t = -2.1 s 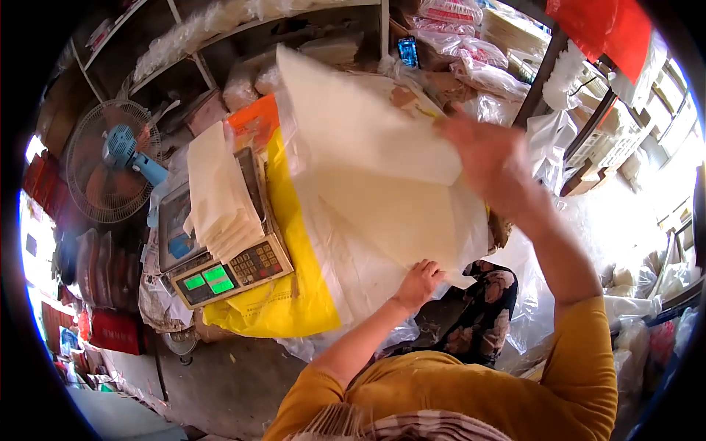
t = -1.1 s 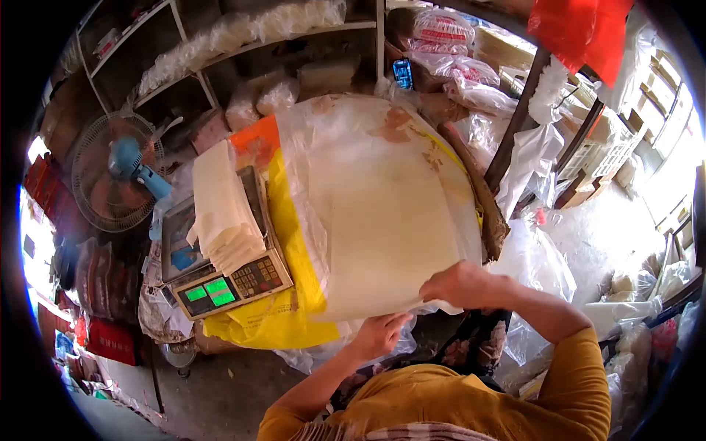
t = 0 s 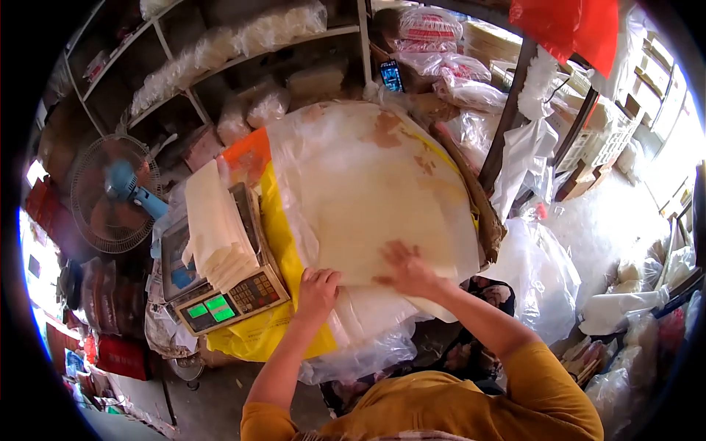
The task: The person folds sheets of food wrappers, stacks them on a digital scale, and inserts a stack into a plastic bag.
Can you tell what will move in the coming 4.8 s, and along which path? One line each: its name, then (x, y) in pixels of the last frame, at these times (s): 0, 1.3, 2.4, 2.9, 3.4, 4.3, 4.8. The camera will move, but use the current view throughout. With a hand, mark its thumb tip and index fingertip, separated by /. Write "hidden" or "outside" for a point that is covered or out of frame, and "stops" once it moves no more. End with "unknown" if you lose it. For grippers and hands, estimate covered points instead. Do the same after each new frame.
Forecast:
cream wrapper sheet: (381, 243) (381, 274) (269, 215) (217, 220) (201, 209) stops
cream wrapper sheet: (439, 303) (439, 303) (439, 303) (439, 303) (395, 238) (388, 264) (389, 286)
left hand: (334, 291)/(339, 275) (342, 298)/(336, 282) (273, 250)/(239, 212) (218, 234)/(209, 212) (376, 259)/(376, 249) (334, 273)/(333, 284) (309, 317)/(323, 309)
right hand: (386, 271)/(380, 250) (422, 284)/(414, 254) (389, 294)/(388, 267) (439, 310)/(412, 300) (461, 231)/(450, 240) (479, 280)/(458, 266) (477, 298)/(459, 295)

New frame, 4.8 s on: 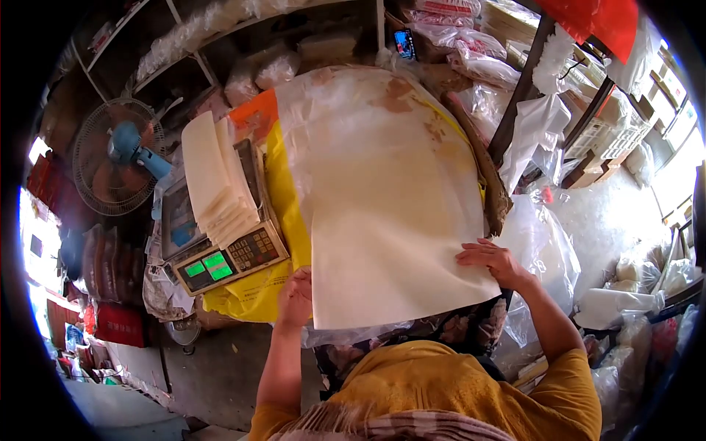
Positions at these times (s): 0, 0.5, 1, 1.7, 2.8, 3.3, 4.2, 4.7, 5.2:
cream wrapper sheet: (392, 248) (406, 225) (381, 211) (381, 205) (364, 205) (378, 217) (389, 205) (360, 211) (192, 164)
left hand: (307, 275)/(322, 268) (328, 248)/(329, 243) (312, 262)/(314, 257) (352, 251)/(344, 225) (321, 234)/(289, 217) (353, 245)/(335, 217) (375, 226)/(355, 201) (375, 248)/(350, 225) (185, 178)/(178, 159)
right hand: (480, 268)/(463, 262) (494, 265)/(476, 256) (462, 252)/(460, 239) (444, 212)/(451, 203) (403, 239)/(384, 226) (419, 228)/(426, 215) (418, 202)/(430, 183) (396, 251)/(400, 233) (241, 167)/(241, 147)

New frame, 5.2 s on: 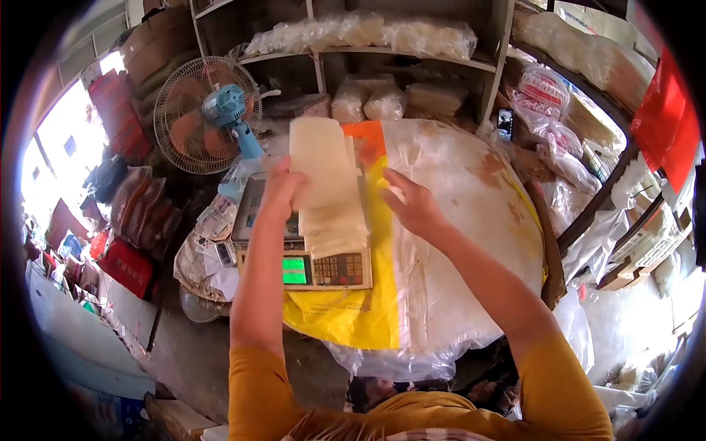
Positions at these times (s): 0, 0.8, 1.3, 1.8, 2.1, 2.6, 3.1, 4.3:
cream wrapper sheet: (323, 165) (313, 185) (328, 183) (328, 199) (337, 199) (328, 179) stops
stack of folded wrappers: (332, 215) (319, 199) (329, 198) (329, 215) (331, 213) (323, 196) stops
large clear plastic bag: (574, 331) (574, 331) (574, 331) (574, 331) (574, 331) (574, 331) (551, 353) (548, 351)
left hand: (310, 175)/(303, 153) (302, 198)/(300, 186) (304, 165)/(303, 161) (335, 178)/(333, 161) (334, 178)/(332, 163) (467, 248)/(482, 228) (502, 287)/(507, 270) (503, 286)/(507, 267)
right hand: (384, 193)/(385, 174) (320, 176)/(341, 166) (332, 163)/(332, 167) (331, 200)/(340, 173) (355, 222)/(361, 194) (578, 366)/(578, 361) (480, 375)/(479, 373) (509, 376)/(504, 375)

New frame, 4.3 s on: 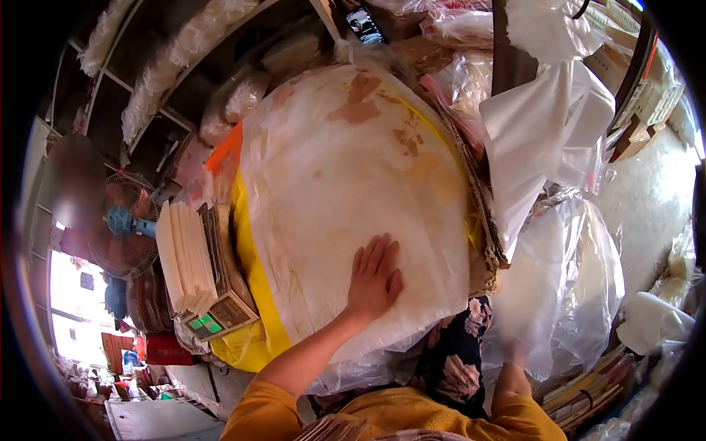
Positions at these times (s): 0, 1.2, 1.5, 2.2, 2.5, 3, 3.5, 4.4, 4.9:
thick stack of large unfolded wrapper sheets: (529, 292) (535, 294) (537, 292) (544, 287) (542, 286) (546, 287) (547, 287) (548, 288) (541, 285)
left hand: (396, 275)/(393, 245) (395, 274)/(392, 245) (394, 274)/(390, 246) (393, 275)/(389, 246) (393, 275)/(389, 246) (392, 275)/(389, 246) (394, 275)/(389, 246) (393, 275)/(388, 246) (466, 329)/(483, 311)
right hand: (518, 324)/(513, 322) (517, 333)/(512, 328) (517, 324)/(513, 322) (526, 320)/(522, 316) (526, 317)/(521, 313) (532, 319)/(527, 314) (528, 316)/(520, 312) (530, 307)/(516, 308) (522, 317)/(521, 303)

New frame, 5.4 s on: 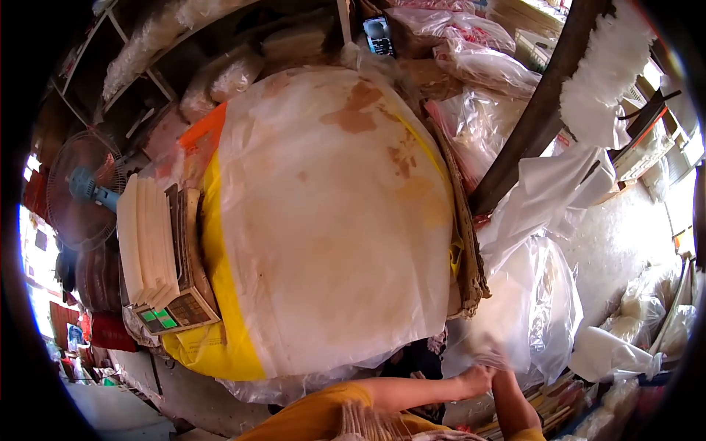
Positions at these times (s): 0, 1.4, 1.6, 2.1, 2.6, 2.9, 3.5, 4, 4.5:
large clear plastic bag: (524, 309) (545, 302) (526, 325) stops
thick stack of large unfolded wrapper sheets: (499, 314) (538, 334) (529, 384) outside (289, 294) (289, 306) (276, 310) stops
cream wrapper sheet: hidden hidden hidden hidden hidden hidden (265, 333) (262, 314) (275, 293)
left hand: (481, 385)/(482, 379) (488, 358)/(493, 351) (489, 366)/(497, 352) outside (203, 226)/(208, 217) (212, 300)/(201, 276) (250, 381)/(254, 374) (263, 390)/(252, 365) (300, 372)/(267, 341)
right hand: (487, 342)/(483, 354) (591, 357)/(599, 340) (580, 420)/(606, 386) unknown

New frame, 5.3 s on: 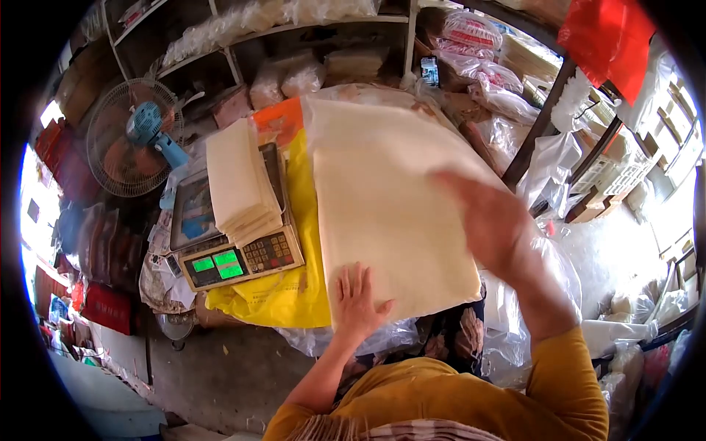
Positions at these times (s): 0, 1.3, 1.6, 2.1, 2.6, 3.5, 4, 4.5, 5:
cream wrapper sheet: (392, 182) (396, 240) (398, 241) (369, 252) (390, 245) (394, 242) (267, 164) (228, 167) (228, 167)
cream wrapper sheet: hidden (389, 172) (389, 172) (389, 172) (389, 172) (389, 172) (389, 172) (389, 172) (366, 248)
left hand: (390, 300)/(366, 269) (382, 296)/(367, 265) (358, 294)/(363, 266) (331, 277)/(299, 255) (370, 285)/(354, 255) (371, 251)/(357, 225) (265, 223)/(233, 184) (286, 258)/(268, 238) (342, 327)/(326, 299)
right hand: (462, 209)/(438, 178) (458, 246)/(467, 221) (432, 274)/(433, 250) (420, 286)/(406, 276) (434, 266)/(442, 253) (420, 245)/(419, 222) (400, 289)/(397, 269) (386, 304)/(380, 297) (359, 314)/(360, 313)

